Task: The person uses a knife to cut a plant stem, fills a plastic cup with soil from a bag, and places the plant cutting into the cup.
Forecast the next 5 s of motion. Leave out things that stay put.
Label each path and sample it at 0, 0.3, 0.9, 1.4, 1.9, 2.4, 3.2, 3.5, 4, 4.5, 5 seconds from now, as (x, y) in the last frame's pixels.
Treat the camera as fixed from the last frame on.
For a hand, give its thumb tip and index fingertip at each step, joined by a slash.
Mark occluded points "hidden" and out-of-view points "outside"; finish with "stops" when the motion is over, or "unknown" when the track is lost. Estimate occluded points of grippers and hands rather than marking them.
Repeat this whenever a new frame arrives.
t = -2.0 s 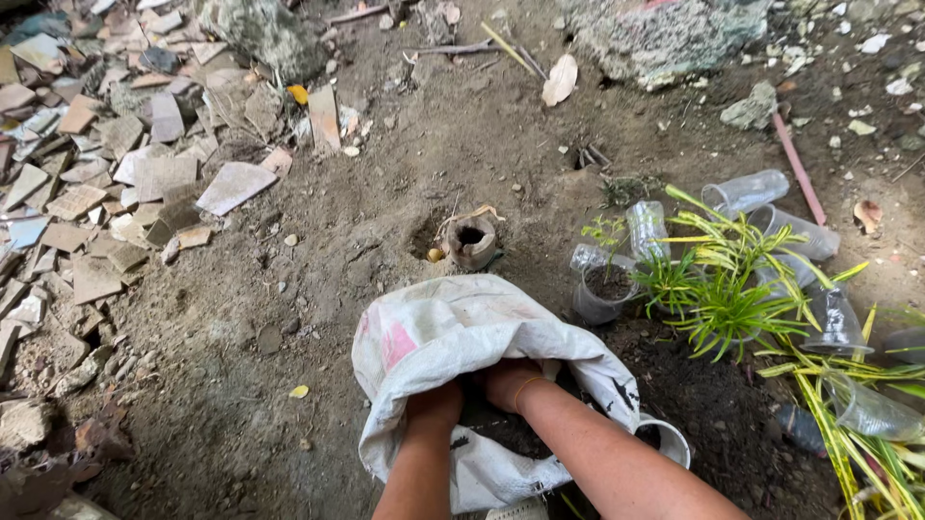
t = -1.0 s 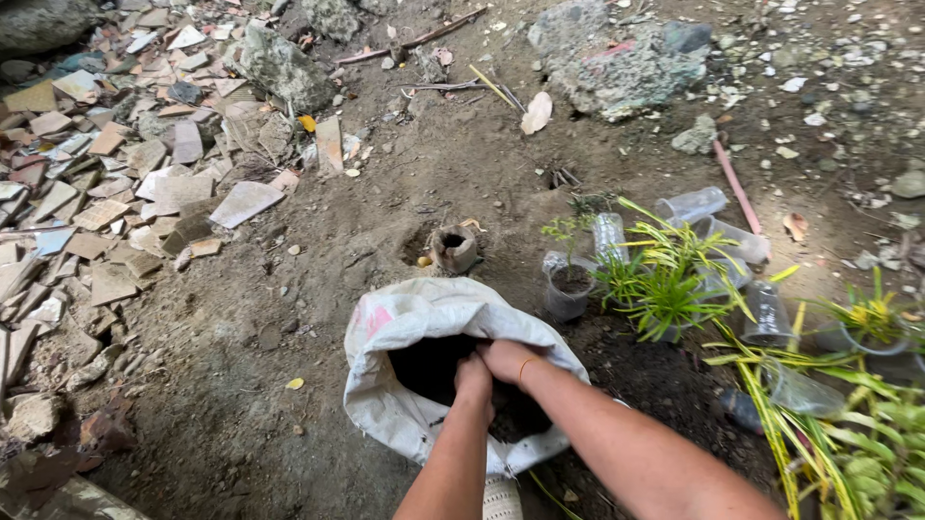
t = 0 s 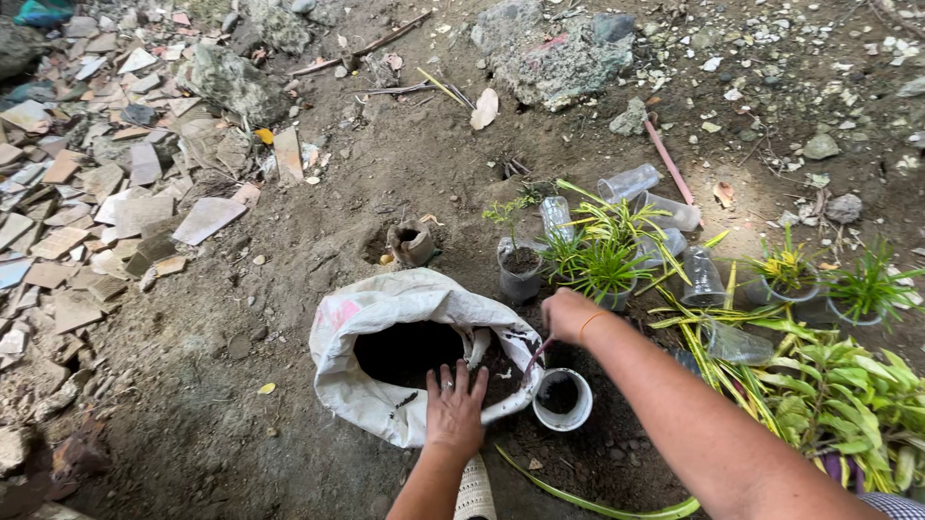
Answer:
white woven soil sack: (419, 354) (381, 347) (319, 285) (352, 338) (345, 344) (325, 304) (310, 314) stops
white plastic cup: (562, 399) (562, 399) (562, 399) (562, 399) (562, 399) (562, 399) (545, 403) (534, 390) (538, 358) (555, 345) (564, 346)
thin purple plant stem: (538, 354) (531, 321) (520, 294) (514, 303) (501, 330) stops
left hand: (473, 415)/(483, 361) (426, 365)/(420, 339) (219, 256)/(217, 270) (381, 376)/(381, 361) (259, 291)/(253, 317) (221, 270)/(221, 285) (534, 393)/(526, 359) (502, 385)/(508, 376) (517, 349)/(513, 342) (533, 345)/(530, 334) (542, 347)/(540, 335)
right hand: (554, 333)/(548, 327) (552, 326)/(551, 326) (528, 310)/(530, 310) (522, 325)/(527, 316) (426, 328)/(437, 322) (424, 265)/(421, 262) (599, 391)/(569, 355) (597, 389)/(562, 362) (594, 354)/(596, 334) (559, 330)/(554, 308) (557, 323)/(556, 320)

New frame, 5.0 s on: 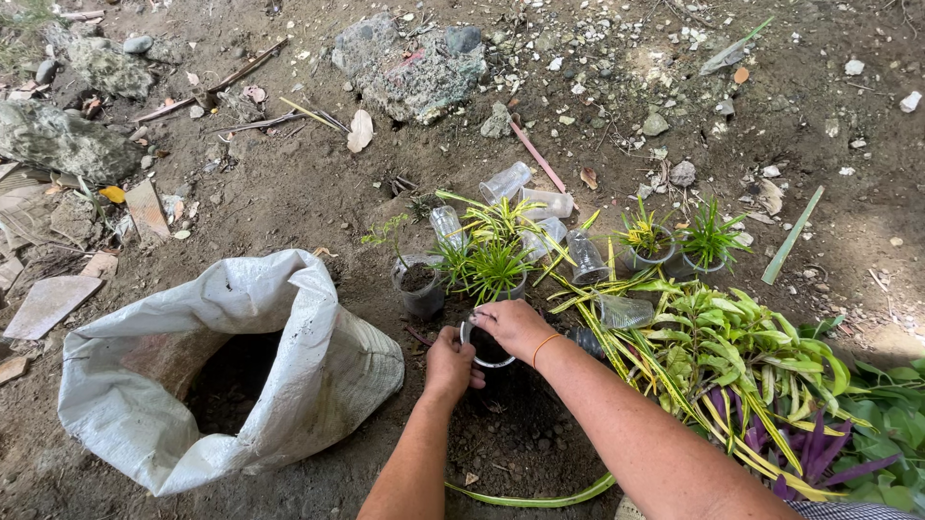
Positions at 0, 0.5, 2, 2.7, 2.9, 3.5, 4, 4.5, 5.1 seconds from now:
left hand: (469, 345)/(466, 335) (458, 342)/(455, 334) (453, 352)/(445, 338) (461, 346)/(448, 330) (465, 345)/(452, 329) (467, 345)/(454, 323) (471, 345)/(460, 330) (473, 350)/(461, 335) (473, 354)/(462, 338)
right hand: (478, 320)/(477, 317) (527, 377)/(511, 341) (518, 349)/(518, 316) (512, 326)/(513, 315) (494, 327)/(490, 307) (536, 379)/(540, 366) (529, 337)/(528, 333) (488, 311)/(490, 313) (514, 397)/(520, 344)

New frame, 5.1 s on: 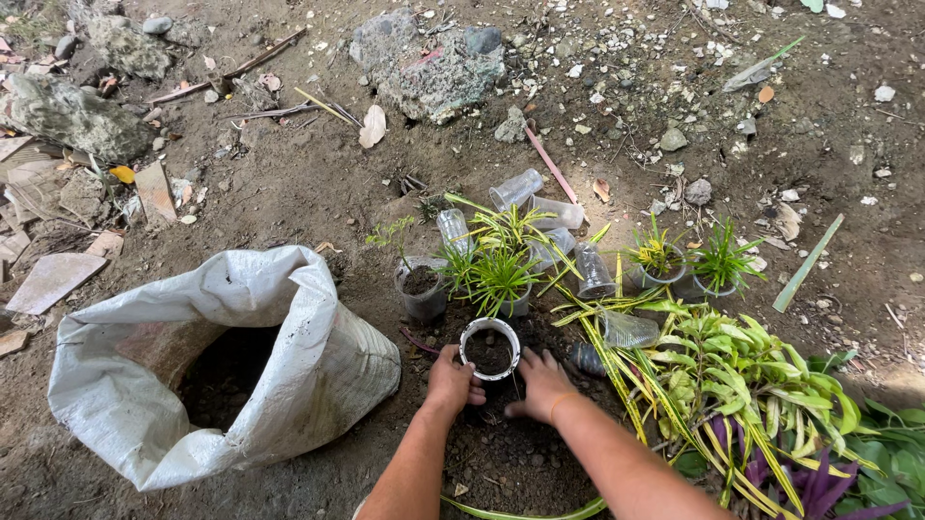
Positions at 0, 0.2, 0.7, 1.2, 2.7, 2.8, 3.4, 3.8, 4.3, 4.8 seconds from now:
white plastic cup: (490, 350) (489, 351) (487, 345) (487, 341) (482, 340) (482, 341) (486, 352) (467, 344) (486, 352) (487, 351)
left hand: (471, 363)/(461, 346) (470, 365)/(459, 347) (470, 363)/(458, 342) (465, 363)/(459, 340) (466, 363)/(457, 341) (466, 364)/(459, 343) (470, 364)/(461, 348) (450, 355)/(450, 346) (466, 367)/(467, 353) (466, 365)/(469, 353)
right hand: (510, 409)/(520, 355) (540, 417)/(517, 377) (535, 353)/(534, 341) (521, 331)/(521, 334) (490, 351)/(496, 340) (493, 359)/(498, 352) (521, 378)/(523, 331) (537, 398)/(514, 369) (528, 346)/(522, 334) (519, 335)/(501, 316)

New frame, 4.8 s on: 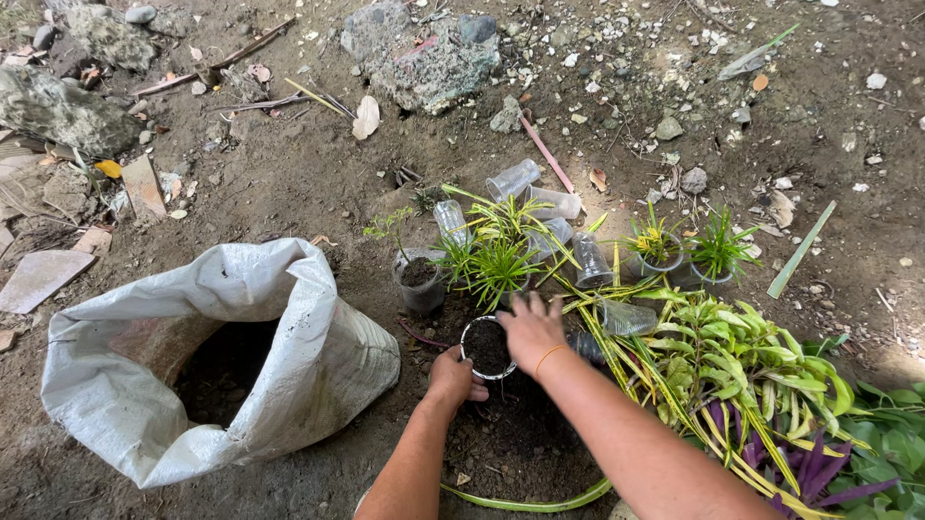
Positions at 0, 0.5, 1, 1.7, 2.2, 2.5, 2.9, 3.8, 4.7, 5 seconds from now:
large knife with black-wrapped handle: (587, 347) (587, 347) (587, 347) hidden hidden hidden hidden (580, 356) (583, 318) (639, 303)
spiky green plant in clear cup: (503, 274) (503, 274) (503, 274) (517, 274) (543, 266) (535, 264) (532, 264) (537, 277) stops
empty clear plastic cup: (627, 318) (634, 318) (652, 307) (649, 317) stops
right hand: (521, 332)/(503, 313) (601, 344)/(600, 338) (628, 374)/(620, 341) (533, 314)/(537, 287) (546, 299)/(549, 285) (539, 299)/(541, 280) (535, 299)/(544, 280) (595, 389)/(601, 356) (567, 331)/(589, 304) (613, 308)/(637, 270)

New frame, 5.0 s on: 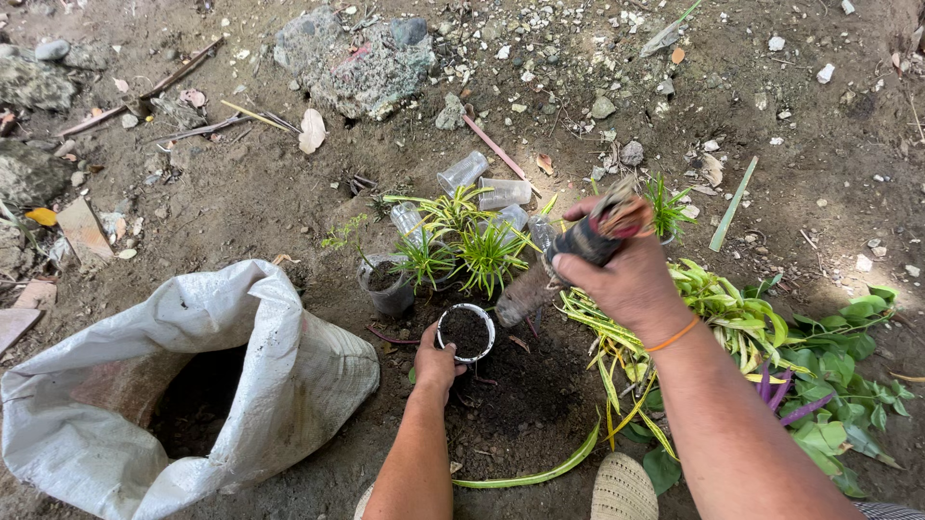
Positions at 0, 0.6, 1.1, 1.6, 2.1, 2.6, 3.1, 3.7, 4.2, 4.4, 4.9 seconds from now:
white plastic cup: (465, 334) (474, 339) (470, 326) (462, 319) (465, 316) stops
large knife with black-wrapped handle: (571, 254) (524, 289) (497, 302) (508, 270) (532, 275) (503, 282) (490, 291) (496, 293) (493, 290) (498, 286) (495, 276)
left hand: (452, 348)/(442, 325) (454, 346)/(443, 335) (454, 331)/(461, 325) (448, 330)/(442, 315) (449, 333)/(448, 321) (449, 334)/(451, 322) (453, 333)/(452, 323) (455, 334)/(451, 319) (518, 388)/(528, 354) (495, 382)/(503, 372) (457, 374)/(460, 367)
right hand: (554, 266)/(570, 229) (511, 278)/(522, 274) (480, 307)/(485, 288) (493, 284)/(499, 267) (521, 261)/(527, 254) (489, 282)/(497, 272) (474, 302)/(479, 283) (486, 310)/(484, 288) (478, 307)/(477, 283) (482, 302)/(481, 281) (481, 288)/(480, 269)

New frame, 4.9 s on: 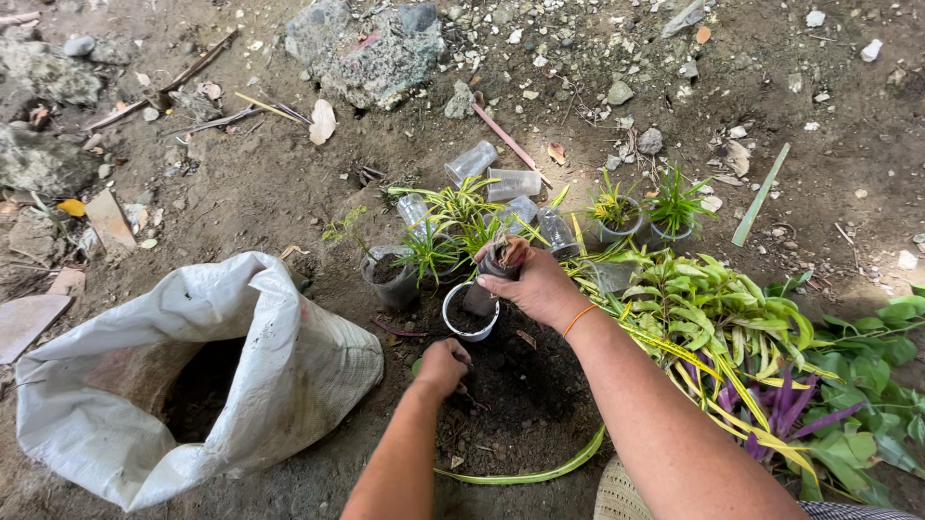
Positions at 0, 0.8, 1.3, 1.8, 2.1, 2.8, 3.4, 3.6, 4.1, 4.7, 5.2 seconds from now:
large knife with black-wrapped handle: (494, 272) (481, 273) (506, 256) (506, 269) (499, 269) (492, 281) (490, 286) (501, 276) (479, 288) (478, 283) (485, 270)
left hand: (462, 367)/(465, 361) (452, 334)/(449, 320) (466, 344)/(455, 321) (467, 344)/(460, 326) (467, 341)/(459, 326) (466, 343)/(459, 330) (502, 375)/(511, 350) (495, 393)/(502, 379) (456, 344)/(458, 326) (454, 315)/(455, 293) (397, 354)/(382, 320)
right hand: (478, 283)/(478, 264) (464, 286)/(469, 266) (493, 256)/(503, 242) (490, 263)/(500, 251) (482, 277)/(489, 259) (474, 290)/(482, 266) (470, 296)/(477, 273) (478, 289)/(487, 267) (464, 300)/(467, 273) (464, 295)/(469, 268) (465, 282)/(474, 255)

